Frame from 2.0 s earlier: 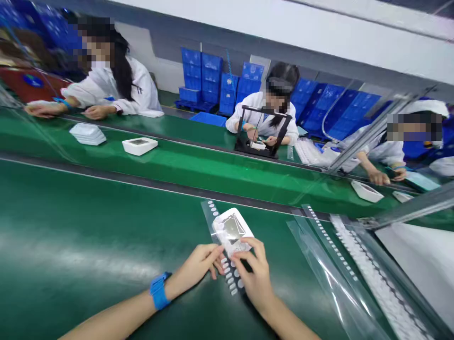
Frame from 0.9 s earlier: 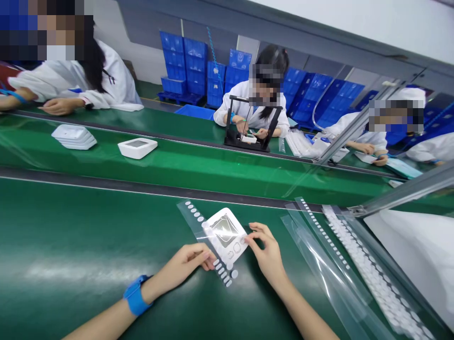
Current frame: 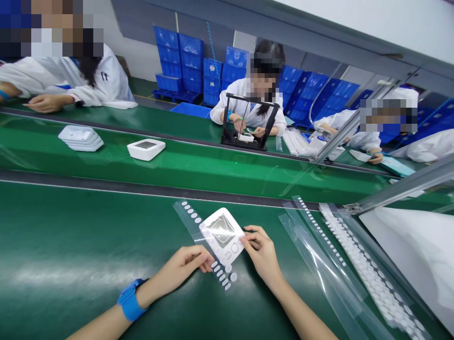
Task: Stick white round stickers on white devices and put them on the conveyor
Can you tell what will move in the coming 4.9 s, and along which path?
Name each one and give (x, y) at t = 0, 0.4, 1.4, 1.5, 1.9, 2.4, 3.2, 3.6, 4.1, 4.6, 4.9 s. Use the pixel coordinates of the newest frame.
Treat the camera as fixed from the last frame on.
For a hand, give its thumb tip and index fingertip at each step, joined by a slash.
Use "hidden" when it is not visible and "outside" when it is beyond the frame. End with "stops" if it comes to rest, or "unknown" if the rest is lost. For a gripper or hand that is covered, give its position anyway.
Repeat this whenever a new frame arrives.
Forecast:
clear strip of white round stickers: (209, 246) (209, 246) (193, 241) (189, 237) (182, 231) (182, 235) (203, 245) (203, 253) (208, 255) (211, 258) (223, 265)
white device with screen: (223, 236) (224, 236) (226, 160) (230, 150) (246, 138) stops
white device with screen: (146, 149) (146, 149) (146, 149) (146, 149) (146, 149) (160, 147) (237, 248) (241, 244) stops
left hand: (211, 253)/(214, 266) (212, 255)/(215, 267) (190, 239)/(197, 256) (187, 235)/(194, 251) (181, 227)/(182, 246) (177, 239)/(162, 248) (204, 250)/(206, 255) (209, 269)/(217, 269) (214, 273)/(220, 275) (216, 270)/(220, 274) (230, 273)/(228, 285)
right hand: (242, 238)/(242, 243) (243, 238)/(248, 234) (237, 154)/(235, 156) (230, 147)/(233, 147) (205, 145)/(215, 140) (162, 157)/(181, 139) (245, 254)/(226, 245) (217, 281)/(210, 282) (219, 282)/(215, 287) (234, 286)/(225, 289) (254, 261)/(250, 267)

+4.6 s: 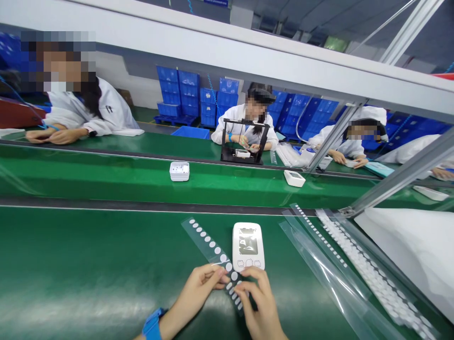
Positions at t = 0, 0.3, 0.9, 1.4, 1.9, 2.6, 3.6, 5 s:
clear strip of white round stickers: (221, 263) (233, 268) (230, 273) (230, 270) (231, 271) (229, 262) stops
white device with screen: (248, 247) (249, 248) (255, 249) (255, 248) stops
left hand: (228, 272)/(230, 278) (240, 274)/(239, 287) (233, 278)/(234, 290) (233, 276)/(235, 288) (234, 277)/(235, 289) (235, 268)/(235, 275) stops
right hand: (244, 286)/(236, 289) (260, 263)/(257, 270) (259, 262)/(259, 271) (260, 263)/(259, 271) (262, 265)/(265, 262) (260, 267)/(260, 267) (245, 281)/(241, 288) (259, 280)/(253, 283)

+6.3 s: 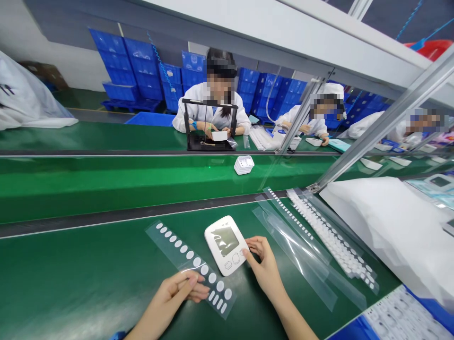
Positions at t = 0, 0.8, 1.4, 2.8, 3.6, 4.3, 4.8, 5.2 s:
clear strip of white round stickers: (194, 266) (194, 272) (167, 249) (224, 252) (219, 275) (215, 271) (214, 275) (213, 276)
white device with screen: (227, 246) (210, 234) (185, 156) (206, 144) stops
left hand: (198, 276)/(203, 282) (192, 281)/(200, 291) (164, 252)/(177, 263) unknown
right hand: (245, 247)/(249, 242) (229, 229)/(225, 224) (186, 157)/(192, 151) (226, 234)/(215, 242) (219, 273)/(212, 265) (221, 277)/(215, 263) (221, 280)/(215, 272) (221, 281)/(215, 274)

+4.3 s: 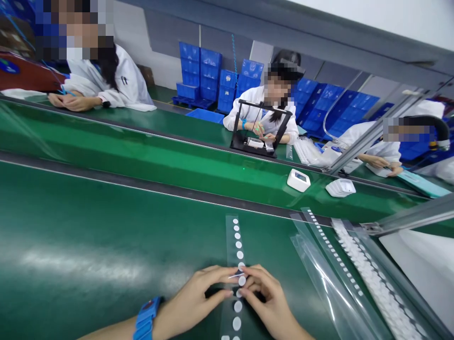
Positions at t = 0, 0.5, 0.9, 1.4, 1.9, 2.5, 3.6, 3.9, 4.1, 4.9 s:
left hand: (231, 293)/(243, 274) (233, 289)/(240, 288) (233, 292)/(241, 290) (232, 292)/(240, 290) (233, 292)/(243, 291) (231, 304)/(244, 281) (231, 300)/(243, 284) (231, 290)/(243, 278) (230, 286)/(241, 277) (229, 285)/(240, 278)
right hand: (242, 290)/(239, 271) (242, 293)/(237, 281) (242, 295)/(237, 283) (241, 292)/(235, 282) (242, 294)/(235, 283) (244, 288)/(242, 274) (245, 290)/(243, 277) (245, 292)/(242, 278) stops

